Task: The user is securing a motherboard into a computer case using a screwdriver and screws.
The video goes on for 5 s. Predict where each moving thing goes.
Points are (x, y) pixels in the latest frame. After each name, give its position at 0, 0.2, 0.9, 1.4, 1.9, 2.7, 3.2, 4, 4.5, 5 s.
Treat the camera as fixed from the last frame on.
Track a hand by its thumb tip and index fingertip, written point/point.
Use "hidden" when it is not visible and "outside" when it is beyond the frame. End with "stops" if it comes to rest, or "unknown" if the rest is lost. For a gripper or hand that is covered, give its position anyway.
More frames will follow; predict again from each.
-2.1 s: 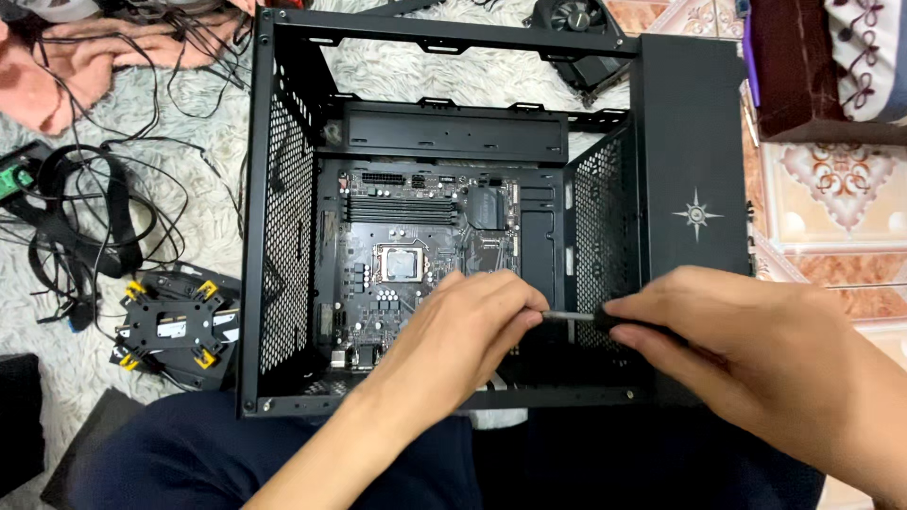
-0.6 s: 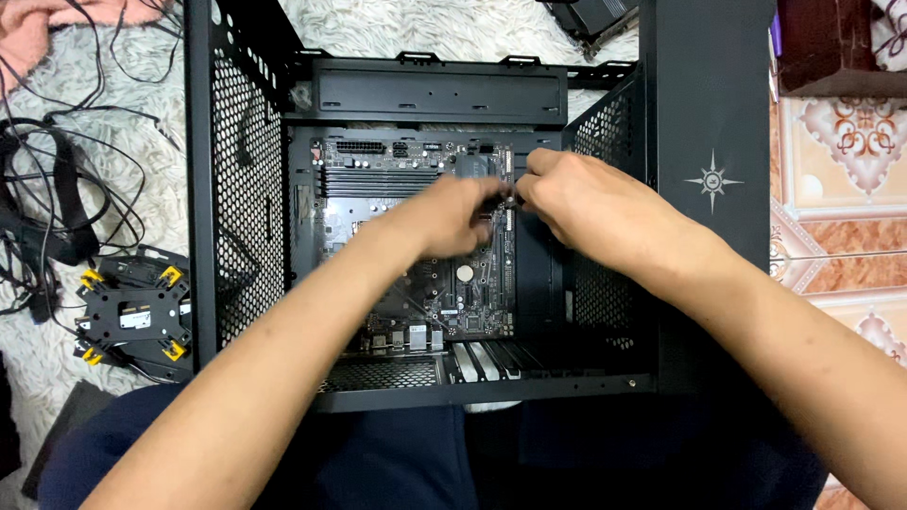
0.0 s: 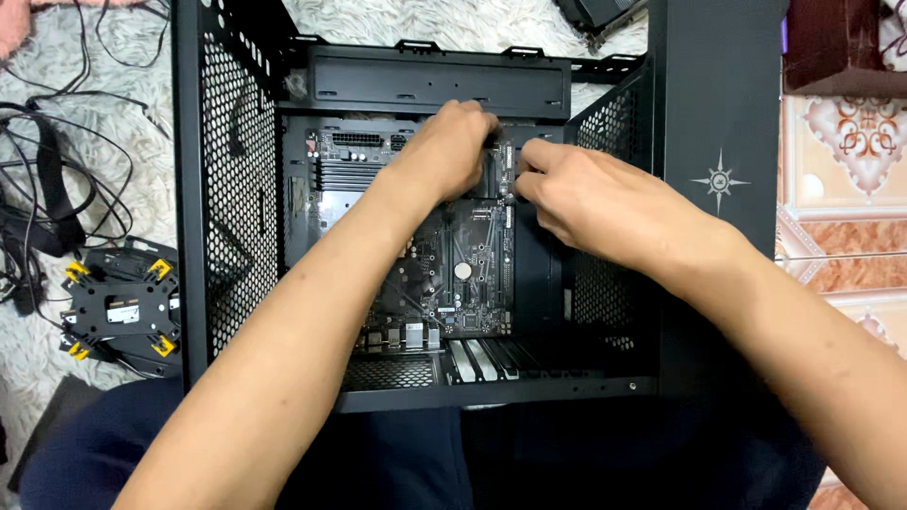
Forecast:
left hand: (470, 152)/(489, 136) (470, 157)/(491, 136) (489, 189)/(502, 140) (482, 187)/(502, 146) (488, 184)/(513, 145) (501, 207)/(503, 142) (503, 206)/(505, 141) (498, 198)/(503, 139) (485, 202)/(507, 141) (480, 194)/(507, 136)
right hand: (547, 204)/(540, 204) (550, 201)/(543, 209) (507, 184)/(563, 207) (510, 194)/(538, 181) (511, 208)/(511, 180) (515, 206)/(552, 198) (550, 198)/(557, 202) (518, 211)/(546, 219) (511, 199)/(519, 205) (510, 193)/(508, 192)

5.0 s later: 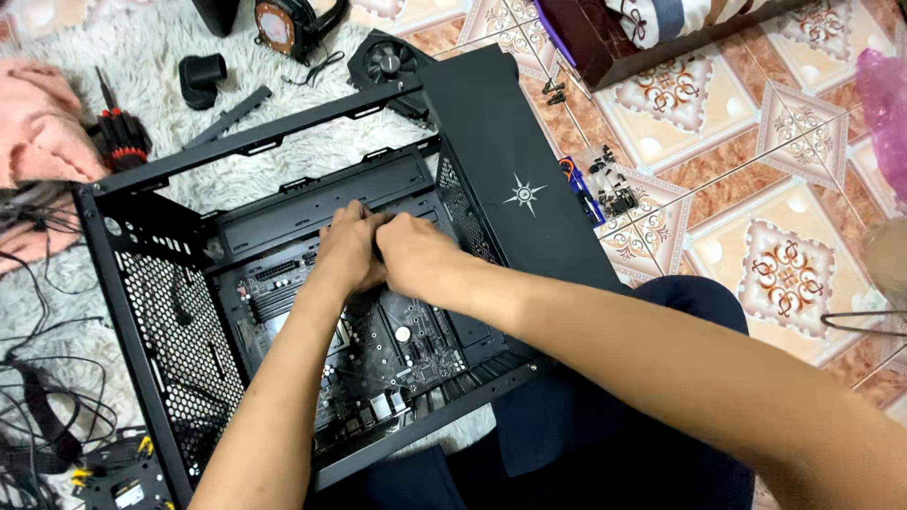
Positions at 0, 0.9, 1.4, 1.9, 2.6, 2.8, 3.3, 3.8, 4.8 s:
black-handled screwdriver: hidden hidden (523, 302) (555, 279) (578, 159) (569, 159) (563, 169) (563, 164) (620, 131)
left hand: (388, 273)/(391, 220) (388, 278)/(391, 226) (418, 274)/(426, 256) (417, 270)/(413, 264) (412, 270)/(411, 267) (416, 271)/(412, 267) (411, 261)/(411, 259) (413, 256)/(410, 255) (413, 234)/(413, 234)
right hand: (401, 265)/(401, 264) (418, 263)/(398, 252) (517, 312)/(510, 284) (552, 295)/(542, 247) (562, 172)/(566, 165) (555, 172)/(563, 165) (559, 179)/(568, 165) (559, 177)/(567, 163) (594, 142)/(586, 148)

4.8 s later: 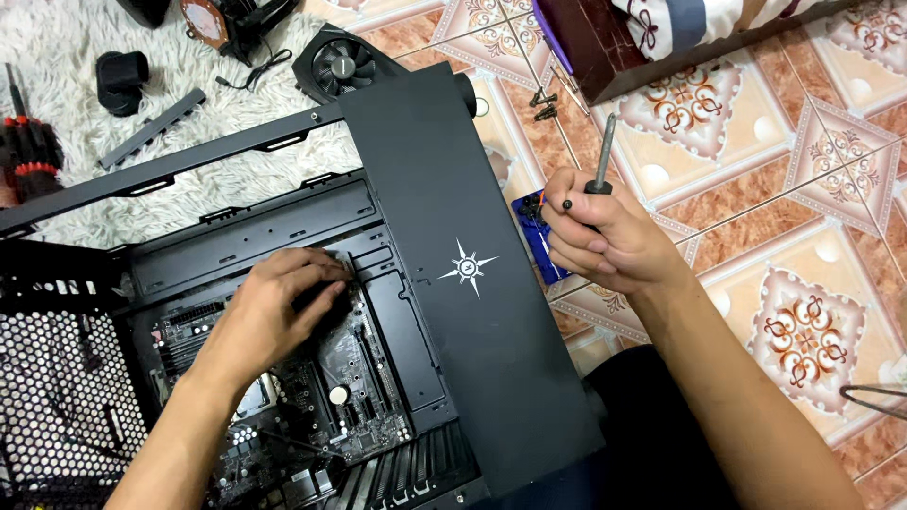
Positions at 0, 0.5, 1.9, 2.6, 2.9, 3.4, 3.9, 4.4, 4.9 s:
black-handled screwdriver: (598, 187) (356, 255) (234, 214) (249, 221) (255, 256) (272, 257) (272, 254) (279, 244) (266, 235)
small black screw: (567, 204) (286, 279) hidden hidden hidden hidden hidden hidden hidden
left hand: (341, 289)/(344, 287) (224, 297)/(205, 239) (182, 306)/(188, 296) (194, 261)/(178, 268) (269, 288)/(252, 289) (269, 292)/(255, 288) (272, 284)/(266, 281) (286, 280)/(276, 277) (261, 268)/(252, 268)
right hand: (563, 198)/(554, 204) (302, 278)/(305, 300) (234, 226)/(217, 206) (255, 231)/(242, 212) (249, 268)/(252, 258) (270, 266)/(267, 255) (263, 260)/(269, 262) (273, 258)/(269, 242) (253, 249)/(252, 224)

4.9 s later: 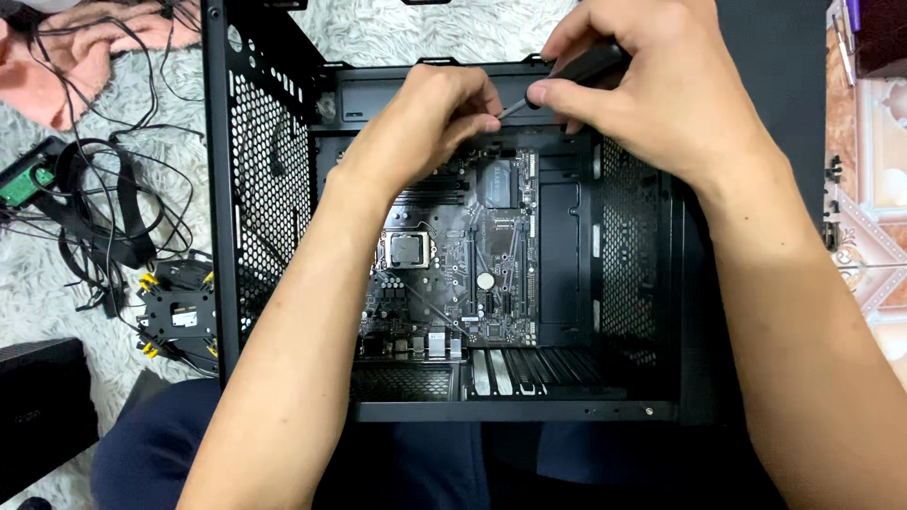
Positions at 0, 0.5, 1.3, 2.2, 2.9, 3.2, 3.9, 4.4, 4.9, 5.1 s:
black-handled screwdriver: (558, 81) (560, 60) (514, 139) (509, 157) (500, 189) (497, 192) (475, 200) hidden hidden hidden
left hand: (496, 125)/(490, 121) (449, 119)/(447, 121) (475, 189)/(476, 178) (467, 195)/(483, 193) (465, 203)/(477, 204) (445, 206)/(470, 210) (441, 146)/(447, 136) (441, 140)/(459, 128) (435, 142)/(455, 134) (432, 159)/(449, 141)
right hand: (535, 93)/(552, 64) (541, 69)/(526, 58) (494, 106)/(511, 125) (490, 167)/(497, 158) (496, 206)/(489, 190) (492, 209)/(485, 191) (496, 210)/(478, 201) (471, 210)/(509, 204) (480, 203)/(480, 201) (440, 224)/(476, 204)

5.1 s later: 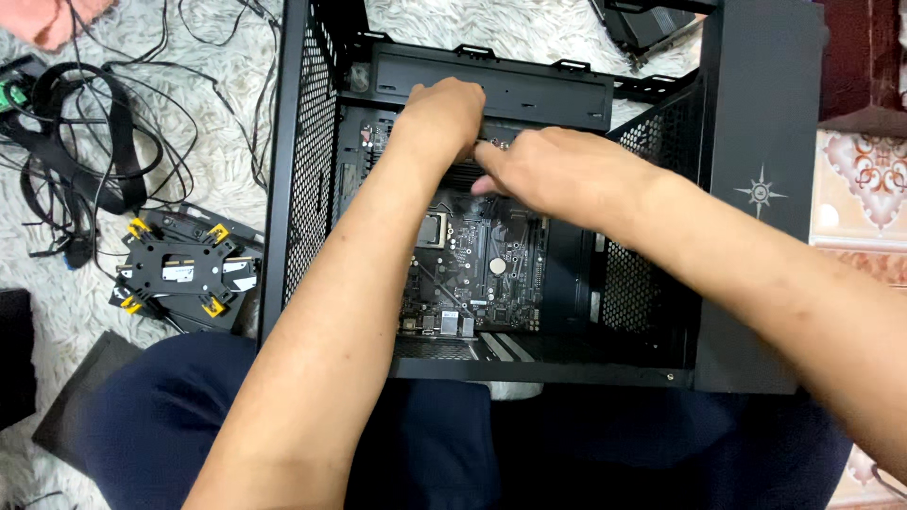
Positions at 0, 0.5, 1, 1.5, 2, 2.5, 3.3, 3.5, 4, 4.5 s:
black-handled screwdriver: hidden (498, 180) (509, 187) hidden hidden hidden (516, 180) (665, 122) (806, 244) outside
left hand: (453, 140)/(469, 127) (450, 140)/(465, 123) (452, 134)/(467, 117) (455, 141)/(481, 141) (451, 147)/(486, 145) (465, 149)/(474, 146) (464, 131)/(470, 122) (501, 131)/(505, 134) (559, 208)/(555, 204) (537, 199)/(536, 200)
right hand: (475, 195)/(512, 179) (502, 190)/(512, 176) (531, 197)/(497, 176) (551, 199)/(518, 187) (486, 189)/(532, 189) (515, 187)/(510, 181) (523, 191)/(548, 179) (649, 130)/(658, 119) (817, 245)/(800, 252) outside/(890, 208)

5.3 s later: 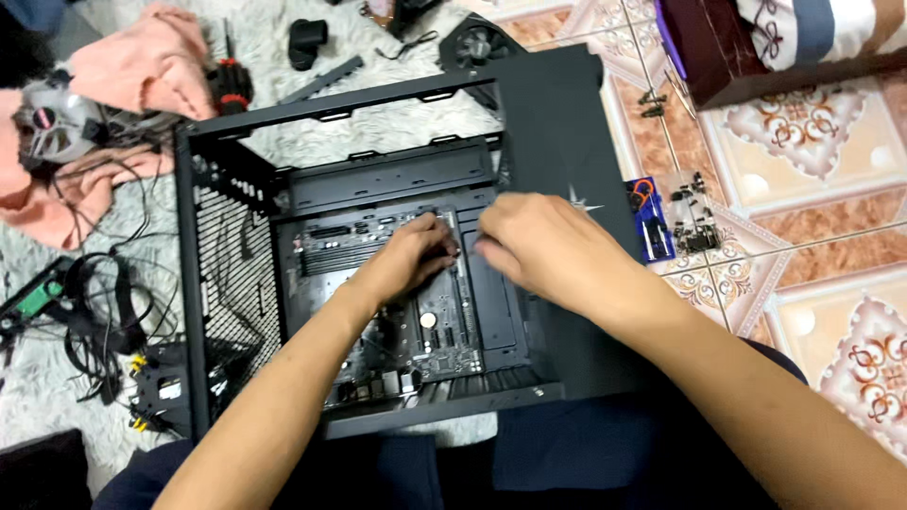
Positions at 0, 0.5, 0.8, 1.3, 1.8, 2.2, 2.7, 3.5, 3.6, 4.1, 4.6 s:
black-handled screwdriver: (479, 238) hidden hidden hidden hidden hidden (442, 244) (797, 168) (805, 168) (783, 161) (706, 182)
left hand: (452, 263)/(449, 254) (455, 261)/(451, 251) (454, 260)/(449, 250) (452, 260)/(449, 252) (451, 262)/(449, 251) (453, 263)/(455, 249) (456, 265)/(453, 256) (710, 160)/(693, 149) (750, 165)/(736, 153) (727, 183)/(746, 149) (736, 352)/(704, 351)
right hand: (488, 239)/(484, 244) (461, 241)/(473, 238) (458, 242)/(469, 242) (468, 258)/(461, 258) (455, 256)/(453, 258) (451, 254)/(448, 246) (464, 255)/(451, 246) (754, 156)/(724, 161) (756, 155)/(726, 163) (729, 147)/(720, 147) (672, 180)/(669, 181)

